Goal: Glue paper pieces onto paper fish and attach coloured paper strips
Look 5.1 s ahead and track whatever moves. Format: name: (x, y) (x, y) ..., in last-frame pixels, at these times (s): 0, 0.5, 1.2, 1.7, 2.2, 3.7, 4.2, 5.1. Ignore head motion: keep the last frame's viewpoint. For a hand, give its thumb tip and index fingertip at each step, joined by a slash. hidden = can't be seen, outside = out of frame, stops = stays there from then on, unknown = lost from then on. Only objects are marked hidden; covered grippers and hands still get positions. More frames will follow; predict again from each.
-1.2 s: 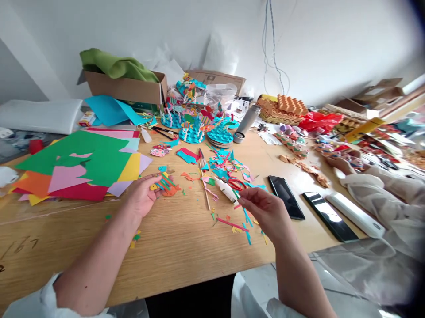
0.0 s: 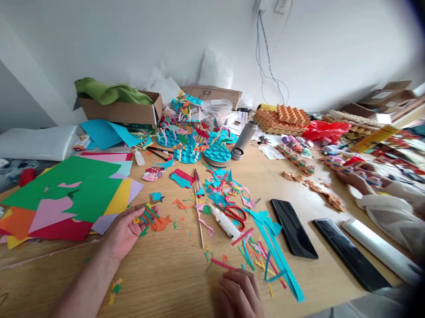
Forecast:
yellow paper fish with coloured strips: (145, 218) (146, 216) (149, 221) (151, 222) (148, 221) (152, 220) (154, 220) (160, 229)
left hand: (147, 210)/(146, 208) (147, 210)/(148, 207) (149, 216)/(153, 211) (152, 214)/(151, 213) (149, 213)/(150, 211) (149, 209)/(156, 211) (146, 207)/(160, 208) (155, 211)/(169, 217)

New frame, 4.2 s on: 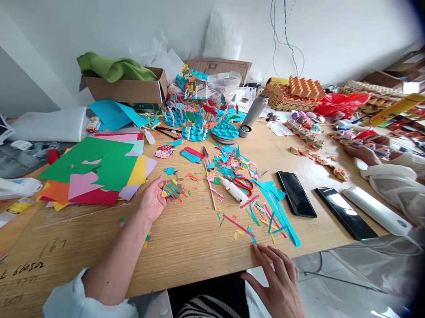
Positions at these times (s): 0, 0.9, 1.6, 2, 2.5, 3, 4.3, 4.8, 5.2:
yellow paper fish with coloured strips: (171, 189) (177, 196) (181, 196) (182, 197) (178, 198) (176, 196) (177, 196) (178, 197) (180, 198)
short blue paper strip: (252, 235) (252, 235) (252, 235) (252, 235) (252, 235) (252, 235) (252, 235) (252, 235) (256, 245)
left hand: (163, 178)/(175, 179) (171, 181)/(184, 186) (179, 199)/(186, 188) (181, 197)/(187, 188) (182, 193)/(181, 189) (178, 192)/(180, 189) (173, 185)/(184, 187) (174, 184)/(185, 188) (181, 192)/(185, 190)
right hand: (245, 271)/(255, 245) (245, 271)/(253, 246) (244, 272)/(253, 245) (245, 271)/(253, 245) (244, 271)/(254, 245) (247, 274)/(257, 248) (258, 264)/(260, 242) (254, 271)/(262, 248) (263, 267)/(262, 253)

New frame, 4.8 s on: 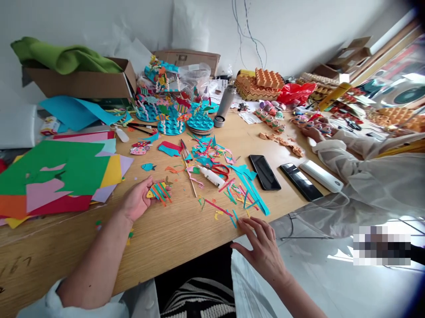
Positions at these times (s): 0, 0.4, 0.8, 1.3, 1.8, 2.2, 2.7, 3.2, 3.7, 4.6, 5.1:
yellow paper fish with coloured strips: (159, 191) (161, 191) (161, 191) (161, 192) (166, 196) (161, 193) (161, 192) (161, 189) (159, 189) (160, 191) (156, 186)
short blue paper strip: (234, 219) (235, 221) (235, 223) (236, 225) (214, 203) (180, 186) (167, 185) (163, 180) (164, 180) (164, 181) (169, 173)
left hand: (153, 179)/(164, 181) (160, 185)/(164, 183) (162, 188)/(165, 183) (163, 188)/(165, 183) (169, 190)/(168, 187) (167, 188)/(166, 185) (165, 188)/(165, 187) (163, 184)/(164, 184) (162, 184)/(162, 183) (165, 185)/(167, 185) (156, 182)/(156, 178)
right hand: (234, 243)/(238, 222) (240, 238)/(239, 226) (249, 239)/(239, 232) (250, 241)/(239, 235) (218, 198)/(214, 202) (182, 179)/(182, 183) (167, 177)/(169, 180) (160, 179)/(165, 180) (163, 170)/(168, 174) (162, 183)/(164, 184) (165, 169)/(170, 171)

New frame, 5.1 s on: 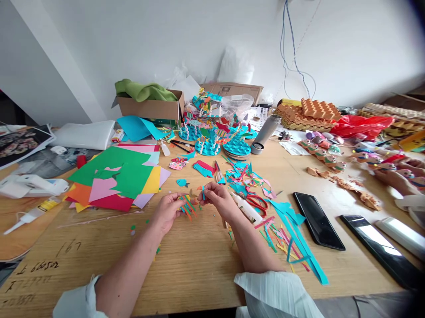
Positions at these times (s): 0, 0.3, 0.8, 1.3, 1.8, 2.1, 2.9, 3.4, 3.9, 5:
short blue paper strip: (203, 193) (201, 198) (192, 198) (192, 200) (193, 196) (195, 188) (189, 195) stops
left hand: (189, 200)/(189, 195) (188, 199)/(187, 185) (193, 202)/(193, 200) (193, 197)/(190, 198) (192, 195)/(190, 197) (191, 197)/(189, 191) (189, 197)/(187, 195) stops
right hand: (202, 190)/(205, 193) (202, 197)/(203, 196) (195, 200)/(195, 201) (195, 201)/(197, 205) (197, 200)/(200, 205) (197, 193)/(201, 197) (192, 199)/(192, 203) stops

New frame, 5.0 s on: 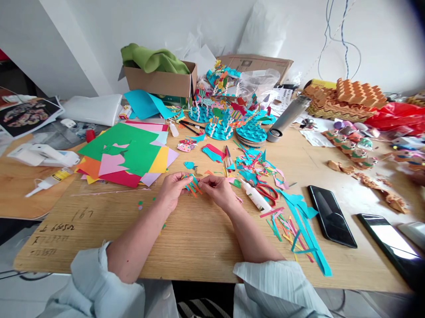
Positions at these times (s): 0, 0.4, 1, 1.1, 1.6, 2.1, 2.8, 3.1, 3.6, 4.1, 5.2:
yellow paper fish with coloured strips: (191, 185) (191, 184) (192, 185) (192, 185) (195, 187) (195, 187) (196, 186) (198, 183) (198, 181) (200, 183) (198, 185)
right hand: (199, 185)/(198, 188) (198, 184)/(199, 189) (198, 184)/(199, 189) (198, 183)/(198, 188) (196, 184)/(204, 191) (195, 185)/(204, 191) (197, 182)/(204, 189) (201, 178)/(207, 186) (200, 178)/(207, 185) (199, 181)/(207, 188) (198, 184)/(202, 188)

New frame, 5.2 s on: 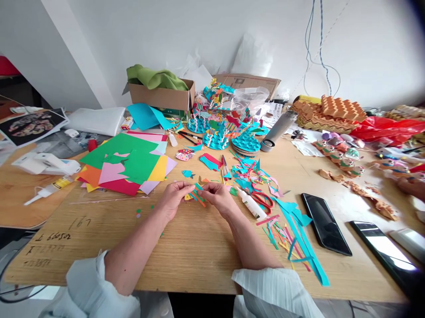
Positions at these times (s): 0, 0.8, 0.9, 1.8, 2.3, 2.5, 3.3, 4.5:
yellow paper fish with coloured strips: (195, 193) (187, 181) (189, 181) (194, 182) (189, 180) (183, 179) (184, 177) (187, 180)
short blue paper strip: (199, 188) (189, 174) (191, 175) (194, 176) (190, 174) (184, 172) (184, 171) (188, 173)
red-handled scissors: (261, 199) (261, 199) (261, 199) (261, 199) (261, 199) (261, 199) (260, 197) (208, 185)
left hand: (198, 187)/(195, 189) (187, 177)/(185, 178) (189, 179)/(189, 179) (196, 184)/(194, 184) (190, 180)/(186, 180) (185, 179)/(182, 178) (185, 176)/(180, 178) (189, 178)/(186, 179)
right hand: (196, 192)/(200, 196) (186, 194)/(189, 191) (187, 193)/(191, 193) (195, 189)/(200, 192) (200, 184)/(204, 190) (222, 174)/(221, 179) (262, 201)/(260, 201) (192, 188)/(201, 182)

